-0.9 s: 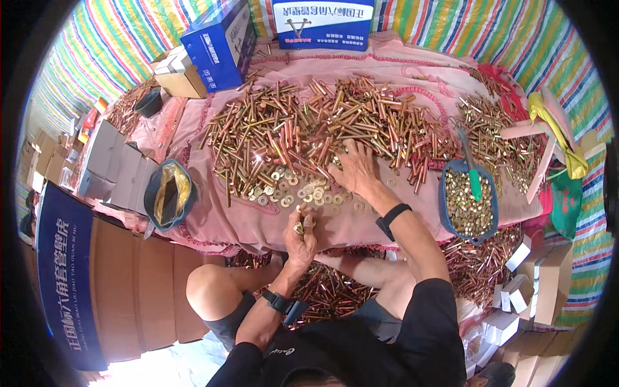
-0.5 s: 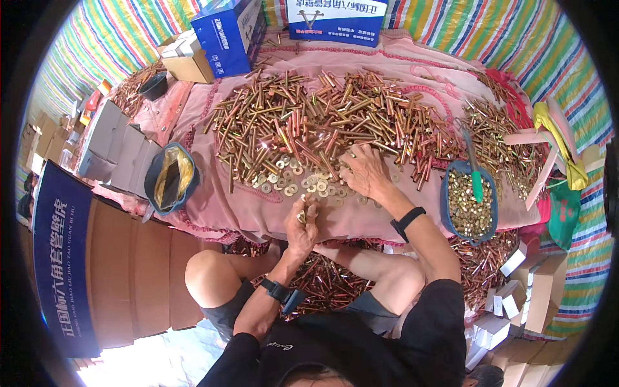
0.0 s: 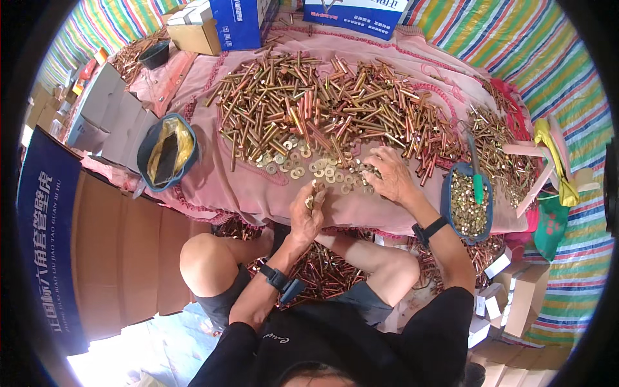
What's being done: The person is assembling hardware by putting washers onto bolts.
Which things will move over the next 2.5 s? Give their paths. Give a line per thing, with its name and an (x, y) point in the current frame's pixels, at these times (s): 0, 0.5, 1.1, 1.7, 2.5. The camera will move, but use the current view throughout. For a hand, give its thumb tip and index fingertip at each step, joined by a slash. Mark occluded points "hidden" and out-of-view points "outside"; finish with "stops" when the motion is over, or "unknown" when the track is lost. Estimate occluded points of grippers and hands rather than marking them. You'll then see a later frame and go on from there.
right hand: (367, 176)/(367, 163) (401, 174)/(402, 165) (390, 205)/(393, 202) (405, 175)/(406, 173) (399, 176)/(393, 173)

